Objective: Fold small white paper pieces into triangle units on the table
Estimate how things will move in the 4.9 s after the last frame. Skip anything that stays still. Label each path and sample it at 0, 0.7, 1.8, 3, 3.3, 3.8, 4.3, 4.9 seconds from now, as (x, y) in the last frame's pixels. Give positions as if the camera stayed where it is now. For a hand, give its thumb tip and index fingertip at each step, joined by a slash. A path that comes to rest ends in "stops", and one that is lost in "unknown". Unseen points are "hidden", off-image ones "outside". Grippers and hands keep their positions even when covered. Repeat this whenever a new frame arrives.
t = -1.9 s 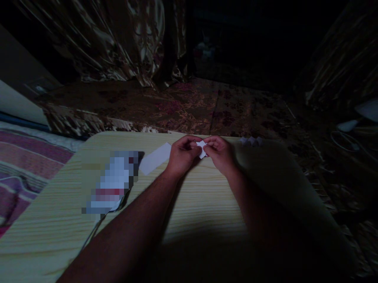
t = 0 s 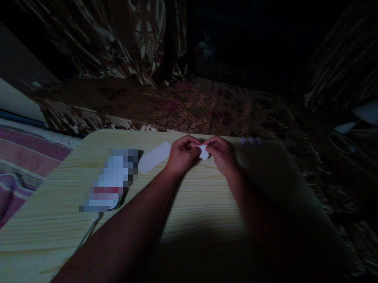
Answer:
left hand: (203, 149)/(200, 145) (201, 148)/(199, 146) (202, 146)/(196, 136) (201, 146)/(197, 139) stops

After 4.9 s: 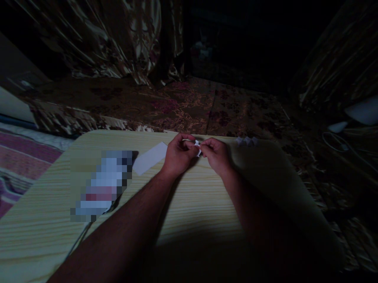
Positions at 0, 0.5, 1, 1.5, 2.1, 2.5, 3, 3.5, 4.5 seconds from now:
small folded white paper unit: (198, 146) (198, 146) (199, 147) (199, 148) (201, 148) (198, 146) (197, 146) (196, 150) (196, 154)
left hand: (201, 147)/(194, 140) (201, 149)/(194, 141) (203, 150)/(195, 142) (203, 152)/(196, 142) (205, 155)/(198, 143) (200, 148)/(193, 138) stops

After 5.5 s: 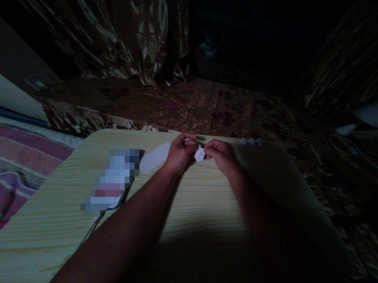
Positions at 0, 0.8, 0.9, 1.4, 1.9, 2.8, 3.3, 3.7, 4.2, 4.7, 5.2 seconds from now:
small folded white paper unit: (200, 154) (201, 154) (200, 155) (200, 156) (202, 147) (202, 145) (201, 144) (200, 144) (199, 143) (197, 141) (196, 137)
right hand: (204, 149)/(205, 151) (204, 150)/(205, 152) (203, 150)/(205, 152) (203, 150)/(205, 152) (208, 141)/(206, 145) (206, 148)/(205, 139) (204, 151)/(203, 140) (203, 149)/(203, 141) (203, 148)/(204, 141) (204, 147)/(206, 141) (202, 146)/(203, 146)

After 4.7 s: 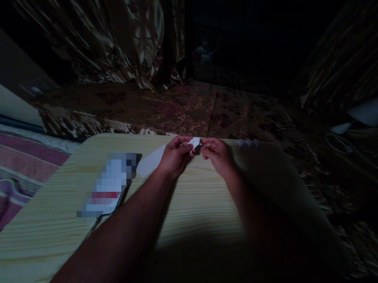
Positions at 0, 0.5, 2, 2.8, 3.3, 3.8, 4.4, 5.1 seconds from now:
small folded white paper unit: (195, 143) (193, 140) (204, 140) (245, 135) (271, 144) (267, 144) stops
left hand: (194, 146)/(190, 140) (195, 145)/(189, 143) (202, 151)/(202, 144) (212, 164)/(215, 155) stops
right hand: (202, 149)/(204, 143) (199, 148)/(200, 148) (203, 146)/(207, 143) (243, 140)/(246, 136) (273, 146)/(274, 145) (271, 150)/(270, 144) unknown

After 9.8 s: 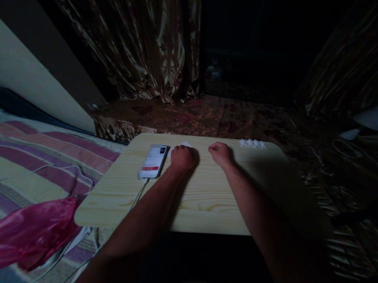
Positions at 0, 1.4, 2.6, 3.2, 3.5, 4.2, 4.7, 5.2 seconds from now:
flat white rectangular paper slip: (184, 147) (189, 149) (188, 148) (188, 147) (192, 147) (208, 149) stops
left hand: (192, 153)/(188, 152) (189, 151)/(183, 149) (183, 146)/(181, 146) (186, 146)/(184, 146) (189, 144)/(189, 146) (205, 141)/(203, 142) (201, 138)/(203, 137) (204, 141)/(204, 138)

